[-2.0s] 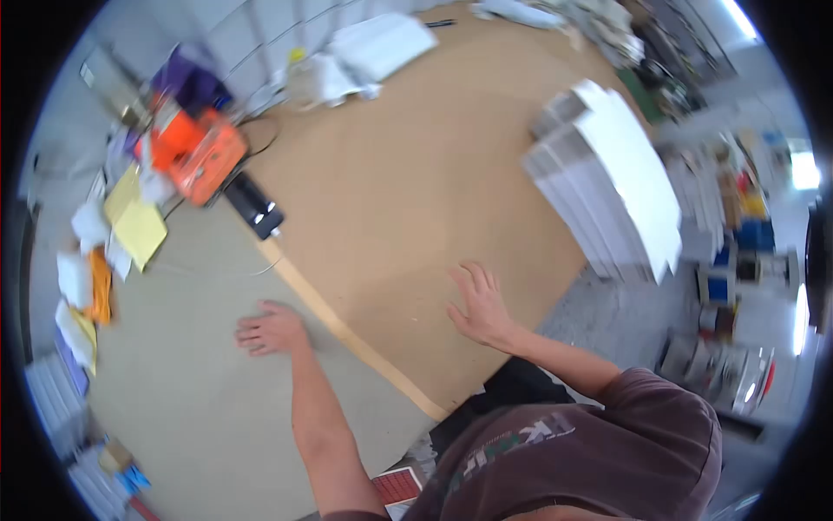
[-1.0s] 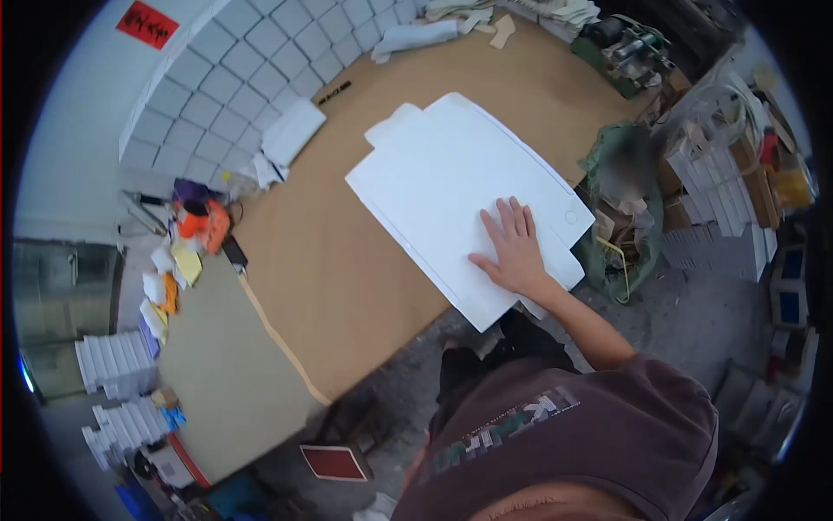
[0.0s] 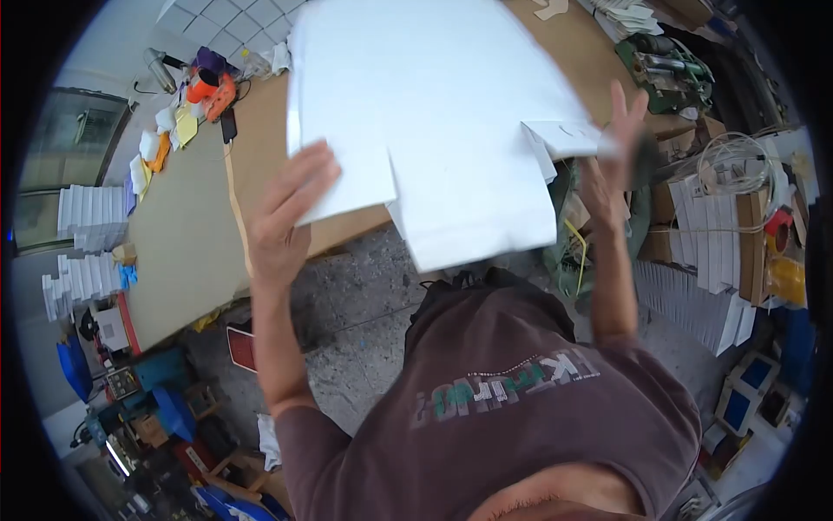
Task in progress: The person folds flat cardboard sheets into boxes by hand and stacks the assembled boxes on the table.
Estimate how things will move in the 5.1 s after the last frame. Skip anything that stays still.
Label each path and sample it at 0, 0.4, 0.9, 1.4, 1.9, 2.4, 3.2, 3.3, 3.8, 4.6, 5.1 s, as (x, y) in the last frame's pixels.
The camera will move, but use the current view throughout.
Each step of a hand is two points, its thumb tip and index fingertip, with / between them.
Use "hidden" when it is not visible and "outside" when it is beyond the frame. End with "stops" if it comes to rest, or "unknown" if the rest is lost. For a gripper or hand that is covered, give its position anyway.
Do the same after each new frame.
white cardboard box blank: (436, 124) (429, 136) (420, 116) (451, 171) (466, 189) (458, 170) (469, 173) (472, 177) (307, 180) (322, 179) (322, 179)
white cardboard box blank: hidden (501, 113) (501, 113) (501, 113) (501, 113) (501, 113) (501, 113) (501, 113) (436, 127) (468, 74) (431, 124)
left hand: (310, 183)/(330, 164) (443, 190)/(444, 182) (442, 186)/(432, 179) (405, 156)/(368, 125) (426, 127)/(414, 98) (407, 107)/(408, 69) (435, 98)/(423, 80) (460, 126)/(437, 84) (337, 231)/(339, 217) (349, 148)/(359, 131) (446, 183)/(442, 172)
right hand: (544, 147)/(562, 109) (495, 229)/(477, 180) (459, 175)/(462, 152) (472, 118)/(485, 73) (469, 128)/(446, 93) (438, 94)/(423, 72) (451, 80)/(452, 80) (452, 81)/(457, 82) (451, 134)/(460, 107) (433, 213)/(433, 177) (484, 216)/(475, 176)

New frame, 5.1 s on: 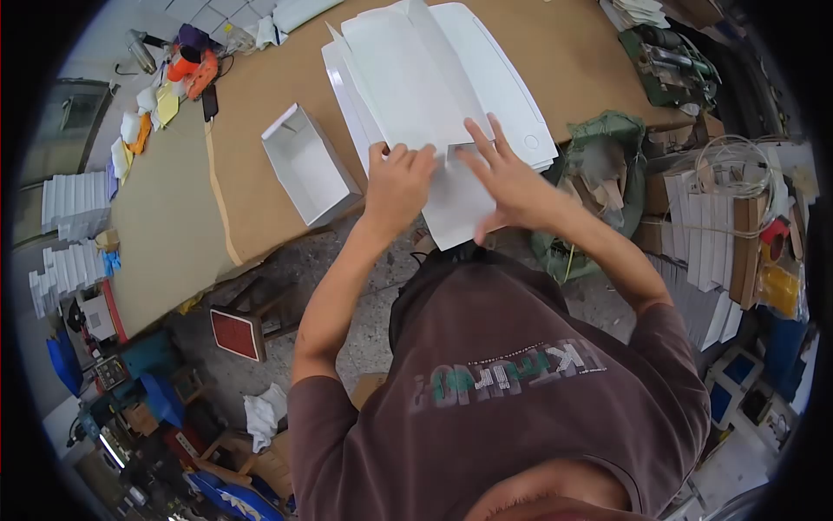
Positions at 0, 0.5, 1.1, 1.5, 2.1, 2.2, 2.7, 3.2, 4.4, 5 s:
white cardboard box blank: (310, 165) (310, 165) (310, 165) (310, 165) (310, 165) (310, 165) (310, 165) (298, 166) hidden (775, 274)
white cardboard box blank: (423, 104) (401, 90) (456, 134) (466, 151) (469, 155) (472, 157) (413, 168) (240, 207) (238, 193) (238, 193)
left hand: (436, 168)/(433, 156) (442, 161)/(426, 161) (380, 86)/(385, 50) (410, 80)/(395, 33) (424, 75)/(429, 71) (435, 74)/(434, 71) (439, 264)/(438, 223) (278, 229)/(266, 211) unknown
right hand: (476, 204)/(469, 162) (462, 149)/(477, 136) (490, 66)/(464, 34) (494, 59)/(491, 12) (475, 63)/(471, 64) (476, 64)/(478, 65) (420, 51)/(437, 49) (336, 175)/(346, 168) unknown

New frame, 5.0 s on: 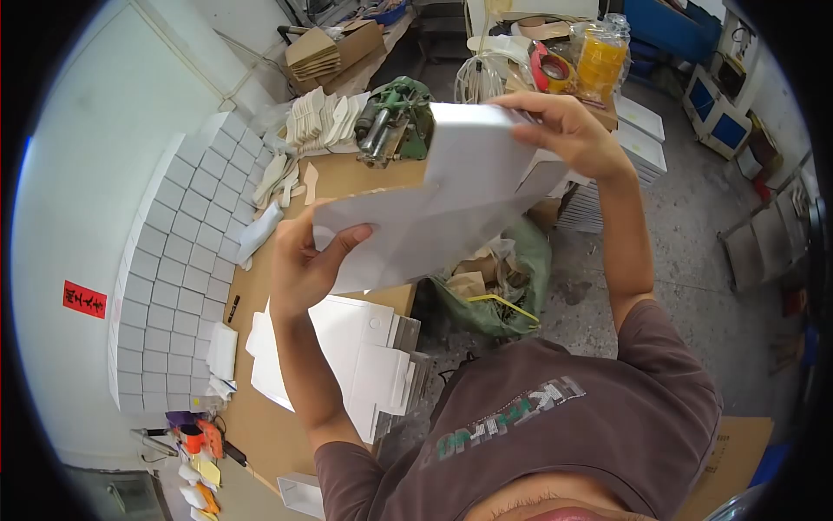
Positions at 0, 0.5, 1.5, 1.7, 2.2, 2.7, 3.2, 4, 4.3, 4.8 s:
white cardboard box blank: (436, 215) (435, 241) (438, 222) (430, 215) (381, 190) (404, 173) (411, 189) (399, 179) (409, 185) (409, 194)
left hand: (368, 236)/(366, 214) (386, 213)/(380, 194) (407, 180)/(409, 179) (399, 168)/(400, 168) (388, 167)/(393, 173) (399, 153)/(403, 160) (403, 161)/(406, 169) (394, 153)/(396, 164) (396, 156)/(396, 165) (384, 160)/(383, 169)
right hand: (507, 141)/(490, 110) (507, 188)/(493, 183) (438, 224)/(436, 234) (427, 201)/(422, 210) (434, 158)/(435, 147) (425, 150)/(427, 142) (447, 143)/(439, 154) (434, 139)/(434, 149) (462, 146)/(441, 182) (437, 160)/(430, 179)

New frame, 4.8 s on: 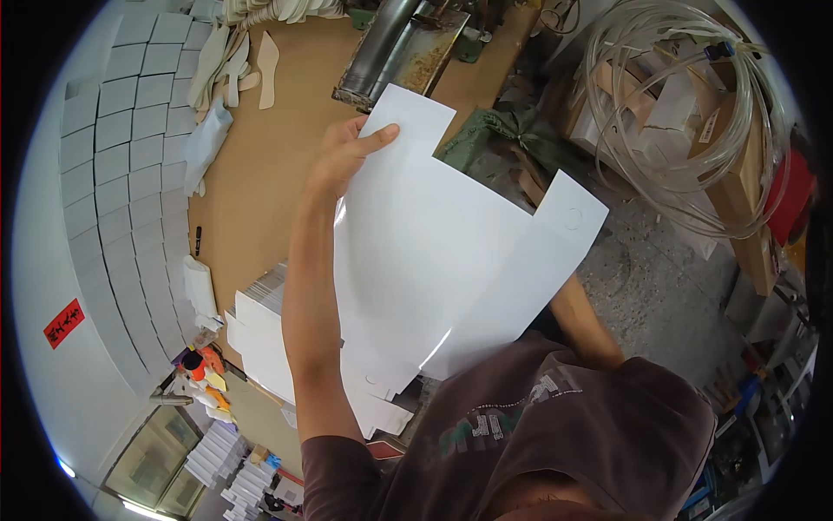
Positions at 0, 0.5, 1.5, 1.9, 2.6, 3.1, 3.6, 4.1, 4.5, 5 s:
white cardboard box blank: (442, 254) (385, 242) (405, 264) (373, 225) (382, 317) (342, 239) (265, 204) (236, 296) (307, 475) (402, 419)
left hand: (398, 128)/(393, 127) (316, 123)/(320, 119) (375, 153)/(370, 162) (331, 123)/(331, 136) (381, 253)/(388, 229) (380, 130)/(361, 150) (280, 108)/(267, 113) (244, 427)/(235, 377) (242, 477)/(213, 460) (307, 429)/(259, 409)
right hand: (523, 212)/(489, 193) (420, 171)/(415, 161) (511, 240)/(489, 210) (442, 191)/(437, 182) (456, 226)/(448, 219) (401, 179)/(391, 185) (296, 150)/(293, 155) (398, 305)/(375, 293) outside (581, 390)/(585, 340)

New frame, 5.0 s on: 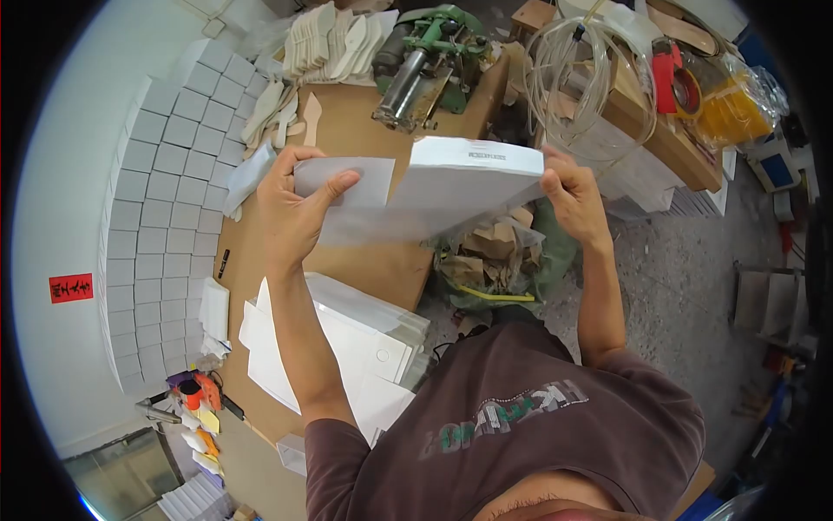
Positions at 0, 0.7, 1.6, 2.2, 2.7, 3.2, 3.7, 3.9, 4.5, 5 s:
white cardboard box blank: (416, 195) (437, 209) (409, 215) (417, 226) (426, 216) (390, 237) (401, 215) (401, 205) (349, 209) (376, 199)
left hand: (355, 172)/(328, 161) (413, 144)/(403, 147) (377, 131)/(370, 138) (386, 143)/(383, 149) (377, 132)/(370, 140) (344, 184)/(331, 187) (393, 147)/(395, 152) (394, 130)/(394, 136) (331, 137)/(332, 144) (383, 149)/(388, 147)
right hand: (534, 174)/(529, 162) (486, 176)/(490, 196) (461, 155)/(466, 169) (473, 170)/(479, 184) (466, 149)/(468, 161) (433, 172)/(436, 175) (451, 153)/(450, 153) (442, 149)/(448, 166) (370, 140)/(381, 148) (423, 150)/(429, 142)

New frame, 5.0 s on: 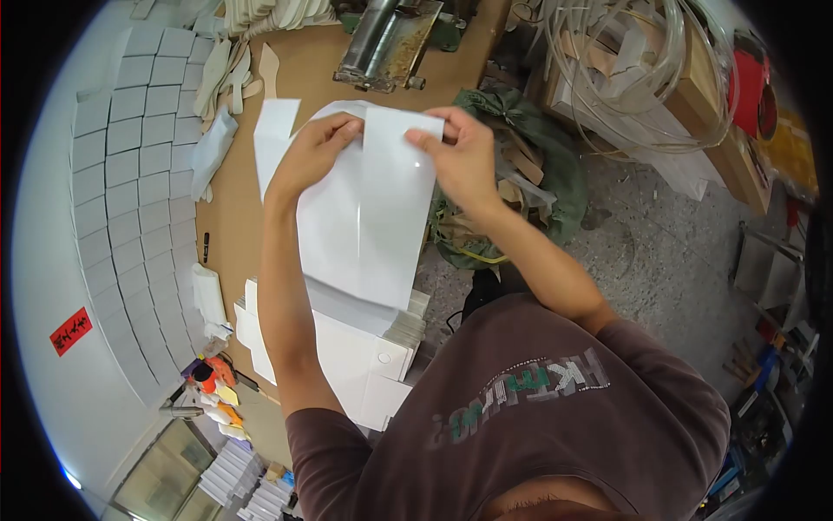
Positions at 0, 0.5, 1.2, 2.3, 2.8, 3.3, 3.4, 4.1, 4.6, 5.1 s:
white cardboard box blank: (351, 208) (359, 201) (319, 171) (263, 252) (311, 224) (392, 184) (385, 197) (387, 190) stops
white cardboard box blank: (299, 420) (299, 420) (299, 420) (299, 420) (299, 420) (299, 420) (299, 420) (321, 411) (320, 404) hidden
left hand: (352, 131)/(359, 124) (373, 115)/(364, 113) (339, 92)/(319, 106) (171, 322)/(171, 322) (216, 302)/(217, 295) (322, 418)/(315, 424) (333, 437)/(331, 439) (341, 402)/(338, 405) (422, 406)/(423, 411) (449, 387)/(458, 390)
right hand: (409, 138)/(417, 121) (396, 148)/(389, 152) (355, 105)/(346, 110) (471, 46)/(472, 37) (472, 59)/(467, 67) (462, 183)/(464, 174) (423, 237)/(422, 223) (359, 347)/(363, 317) (491, 54)/(490, 67) (484, 5)/(482, 4)

